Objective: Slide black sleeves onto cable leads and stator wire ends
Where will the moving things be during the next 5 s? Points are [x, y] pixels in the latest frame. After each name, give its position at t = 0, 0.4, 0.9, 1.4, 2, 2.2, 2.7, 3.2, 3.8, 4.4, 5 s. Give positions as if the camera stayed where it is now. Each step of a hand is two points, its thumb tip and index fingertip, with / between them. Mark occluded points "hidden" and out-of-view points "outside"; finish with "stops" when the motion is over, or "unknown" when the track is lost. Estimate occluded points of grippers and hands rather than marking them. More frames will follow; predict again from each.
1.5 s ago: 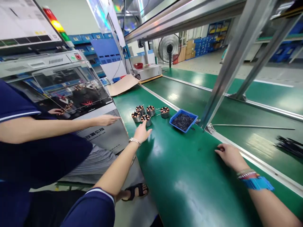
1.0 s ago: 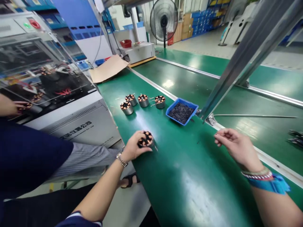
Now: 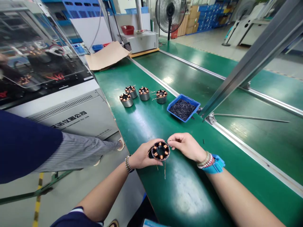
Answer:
copper-wound stator: [160, 151] [161, 151] [166, 162] [170, 166] [170, 166] [170, 166] [171, 168] [162, 112] [203, 89] [234, 94] [234, 94]
copper-wound stator: [161, 96] [161, 96] [161, 96] [163, 95] [162, 136] [162, 136] [168, 146] [157, 98] [196, 86] [226, 101] [226, 101]
copper-wound stator: [144, 93] [144, 93] [144, 93] [144, 93] [144, 93] [144, 93] [144, 93] [144, 93] [144, 93] [143, 93] [153, 131]
left hand: [162, 166]/[164, 142] [162, 166]/[165, 142] [161, 168]/[174, 149] [164, 97]/[162, 95] [165, 145]/[161, 137] [165, 145]/[161, 137] [173, 163]/[168, 152] [158, 109]/[151, 109] [195, 87]/[189, 85] [145, 100]/[143, 93] [149, 133]/[155, 130]
right hand: [168, 143]/[168, 146] [173, 147]/[165, 147] [223, 140]/[224, 138] [213, 140]/[210, 139] [171, 136]/[171, 138] [171, 137]/[169, 139] [184, 131]/[184, 132] [182, 134]/[181, 135] [189, 129]/[186, 128] [185, 108]/[184, 112] [183, 105]/[182, 108]

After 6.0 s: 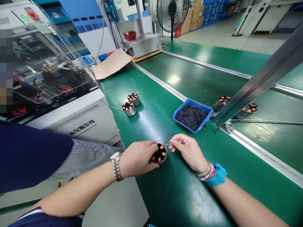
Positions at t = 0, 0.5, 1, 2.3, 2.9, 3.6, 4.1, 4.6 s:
copper-wound stator: [160, 154] [159, 154] [160, 154] [176, 186] stops
copper-wound stator: [129, 108] [129, 108] [129, 108] [127, 108] [155, 140] [160, 143] [160, 143] [167, 156]
left hand: [158, 165]/[156, 156] [158, 165]/[157, 155] [159, 165]/[158, 155] [129, 114]/[127, 108] [159, 147]/[155, 142] [165, 151]/[160, 145] [164, 151]/[160, 145] [177, 181]/[168, 161]
right hand: [171, 140]/[171, 143] [168, 142]/[168, 143] [165, 145]/[166, 150] [187, 118]/[187, 122] [170, 133]/[168, 132] [164, 137]/[162, 138] [167, 139]/[163, 140] [182, 133]/[176, 130]

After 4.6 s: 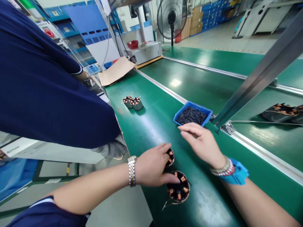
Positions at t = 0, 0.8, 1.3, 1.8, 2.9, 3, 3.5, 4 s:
copper-wound stator: [178, 187] [163, 131] [241, 88] [289, 120] stops
copper-wound stator: [169, 157] [161, 118] [222, 86] [212, 96] stops
copper-wound stator: [137, 103] [137, 103] [137, 103] [137, 103] [162, 151] stops
copper-wound stator: [128, 102] [128, 102] [128, 102] hidden [152, 135] stops
left hand: [178, 181]/[170, 163] [154, 124]/[150, 125] [201, 88]/[194, 83] [151, 86]/[147, 84] [160, 145]/[158, 145] [162, 148]/[162, 147] [158, 160]/[163, 159] [159, 160]/[163, 159]
right hand: [182, 134]/[177, 132] [179, 155]/[176, 154] [180, 154]/[178, 155] [180, 154]/[176, 152] [190, 118]/[190, 120] [190, 117]/[190, 119] [178, 147]/[175, 148] [177, 146]/[175, 148]

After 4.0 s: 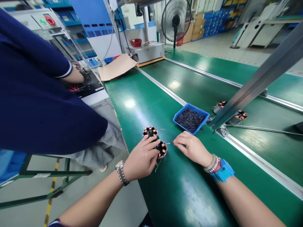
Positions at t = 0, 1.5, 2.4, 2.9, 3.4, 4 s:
copper-wound stator: [161, 149] [161, 149] [161, 150] [166, 179] stops
copper-wound stator: [151, 133] [151, 133] [151, 133] [151, 134] [158, 139] [156, 141]
left hand: [158, 156]/[162, 155] [157, 155]/[162, 155] [158, 157]/[161, 156] [160, 140]/[155, 136] [164, 144]/[159, 137] [155, 150]/[161, 135]
right hand: [175, 144]/[173, 145] [174, 143]/[172, 146] [168, 154]/[162, 152] [184, 121]/[184, 124] [181, 127]/[179, 129] [169, 136]/[168, 138]

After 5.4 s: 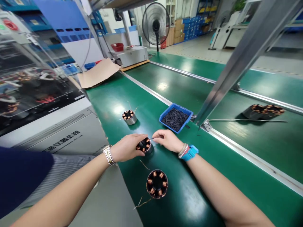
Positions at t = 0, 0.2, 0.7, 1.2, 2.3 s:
left hand: [145, 155]/[150, 138] [146, 155]/[151, 140] [145, 156]/[149, 141] [147, 155]/[150, 142] [157, 179]/[155, 155]
right hand: [154, 140]/[154, 141] [154, 139]/[154, 141] [152, 139]/[154, 145] [155, 139]/[153, 144] [186, 140]/[184, 132]

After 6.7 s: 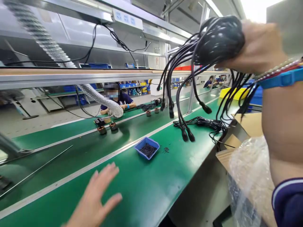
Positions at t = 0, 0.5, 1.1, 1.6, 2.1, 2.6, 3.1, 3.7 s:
bundle of black cables: [219, 42] hidden hidden hidden outside outside stops
right hand: [214, 64]/[226, 43] outside unknown

